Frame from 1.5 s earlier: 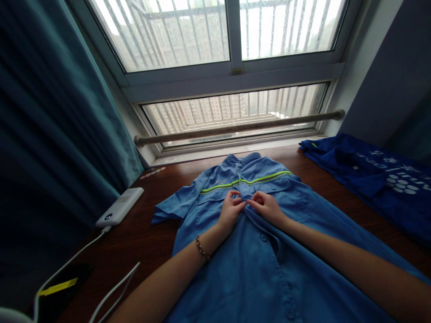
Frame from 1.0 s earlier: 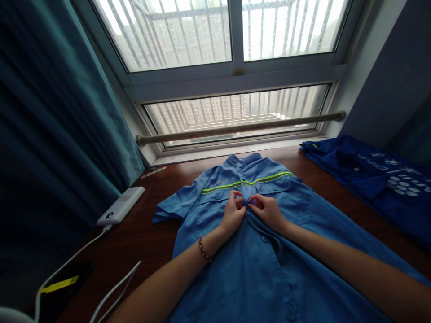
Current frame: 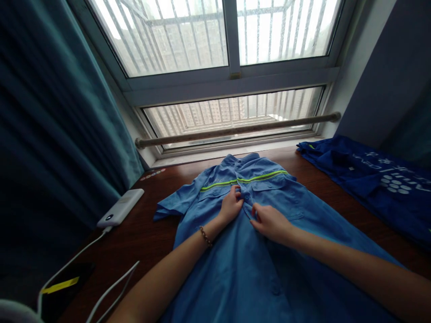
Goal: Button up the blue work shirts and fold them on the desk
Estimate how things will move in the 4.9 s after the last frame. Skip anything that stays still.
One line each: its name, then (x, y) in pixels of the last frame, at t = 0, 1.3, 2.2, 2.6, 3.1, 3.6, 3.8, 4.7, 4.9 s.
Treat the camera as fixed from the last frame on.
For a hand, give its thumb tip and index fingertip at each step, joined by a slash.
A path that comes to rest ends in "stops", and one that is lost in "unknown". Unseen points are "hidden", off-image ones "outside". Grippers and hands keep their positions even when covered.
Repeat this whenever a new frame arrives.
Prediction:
light blue work shirt with neon stripe: (257, 231) (250, 217) stops
left hand: (242, 200)/(243, 189) (247, 204)/(244, 204) (247, 202)/(244, 200) (244, 200)/(244, 198) (244, 200)/(243, 198) (244, 195)/(240, 196) (243, 194)/(239, 195) (246, 199)/(240, 191) (246, 197)/(239, 191)
right hand: (254, 219)/(253, 216) (255, 200)/(251, 197) (250, 201)/(245, 199) (246, 198)/(242, 200) (247, 199)/(243, 198) (247, 200)/(247, 199) (246, 201)/(248, 200) (246, 194)/(251, 203) (247, 193)/(252, 201)

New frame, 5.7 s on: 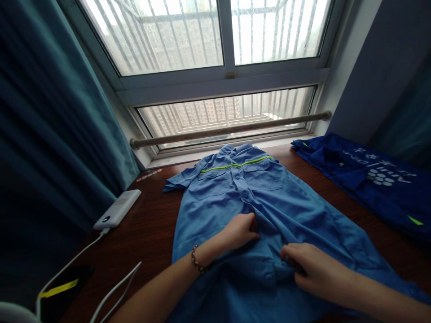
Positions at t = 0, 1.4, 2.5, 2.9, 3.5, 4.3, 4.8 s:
left hand: (260, 240)/(257, 230) (257, 233)/(256, 232) (254, 224)/(254, 222) (255, 222)/(252, 222) (255, 219)/(254, 222) (253, 218)/(245, 216) (252, 216)/(244, 212)
right hand: (305, 273)/(288, 269) (254, 218)/(259, 222) (262, 224)/(256, 219) (260, 220)/(257, 216) (255, 220)/(255, 220) (253, 227)/(256, 222) (253, 221)/(256, 219)

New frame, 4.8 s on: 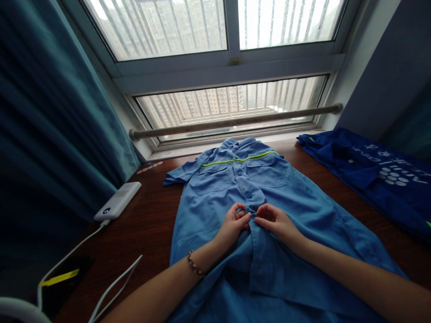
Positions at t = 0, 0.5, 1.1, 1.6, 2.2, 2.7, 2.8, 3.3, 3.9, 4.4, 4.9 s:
light blue work shirt with neon stripe: (253, 212) (253, 211) (256, 217) (258, 213) (257, 202) (258, 206) (258, 207) (256, 206) (253, 204) stops
left hand: (254, 214)/(246, 209) (261, 226)/(252, 212) (247, 252)/(250, 250) (225, 296)/(233, 262) (244, 239)/(251, 230) (263, 282)/(261, 286) (271, 282)/(267, 275) (264, 236)/(258, 236) (263, 227)/(257, 224) (259, 227)/(254, 225) (258, 224)/(253, 224)
right hand: (255, 219)/(258, 217) (258, 216)/(260, 220) (274, 308)/(258, 287) (278, 232)/(278, 244) (270, 197)/(265, 206) (269, 219)/(269, 217) (270, 220)/(271, 220) (272, 218)/(274, 220) (262, 215)/(261, 224) (262, 219)/(255, 223) (260, 221)/(254, 222)

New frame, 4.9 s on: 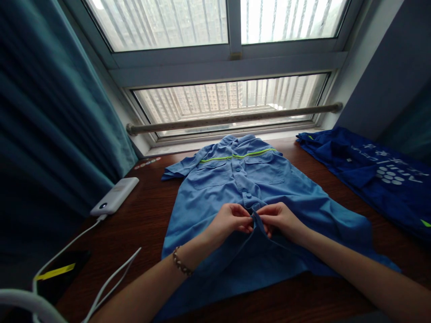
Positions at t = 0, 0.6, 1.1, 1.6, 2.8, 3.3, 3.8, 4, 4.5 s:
light blue work shirt with neon stripe: (251, 202) (251, 202) (250, 201) (251, 202) (252, 212) (253, 219) (254, 229) (254, 229) (247, 214)
left hand: (256, 220)/(251, 219) (261, 218)/(256, 224) (257, 219)/(251, 219) (253, 225)/(255, 213) (132, 307)/(153, 271) unknown
right hand: (259, 217)/(253, 218) (256, 225)/(260, 229) (257, 221)/(259, 215) (255, 222)/(261, 232) unknown

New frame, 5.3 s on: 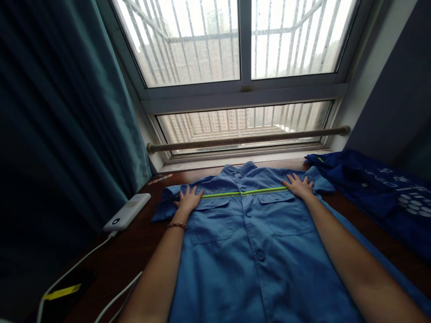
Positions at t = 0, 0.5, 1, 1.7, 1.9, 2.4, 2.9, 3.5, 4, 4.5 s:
light blue work shirt with neon stripe: (257, 242) (257, 242) (257, 243) (257, 242) (257, 241) (256, 240) (253, 238) (253, 237) (253, 237) (255, 230)
left hand: (203, 191)/(196, 187) (168, 194)/(152, 195) unknown

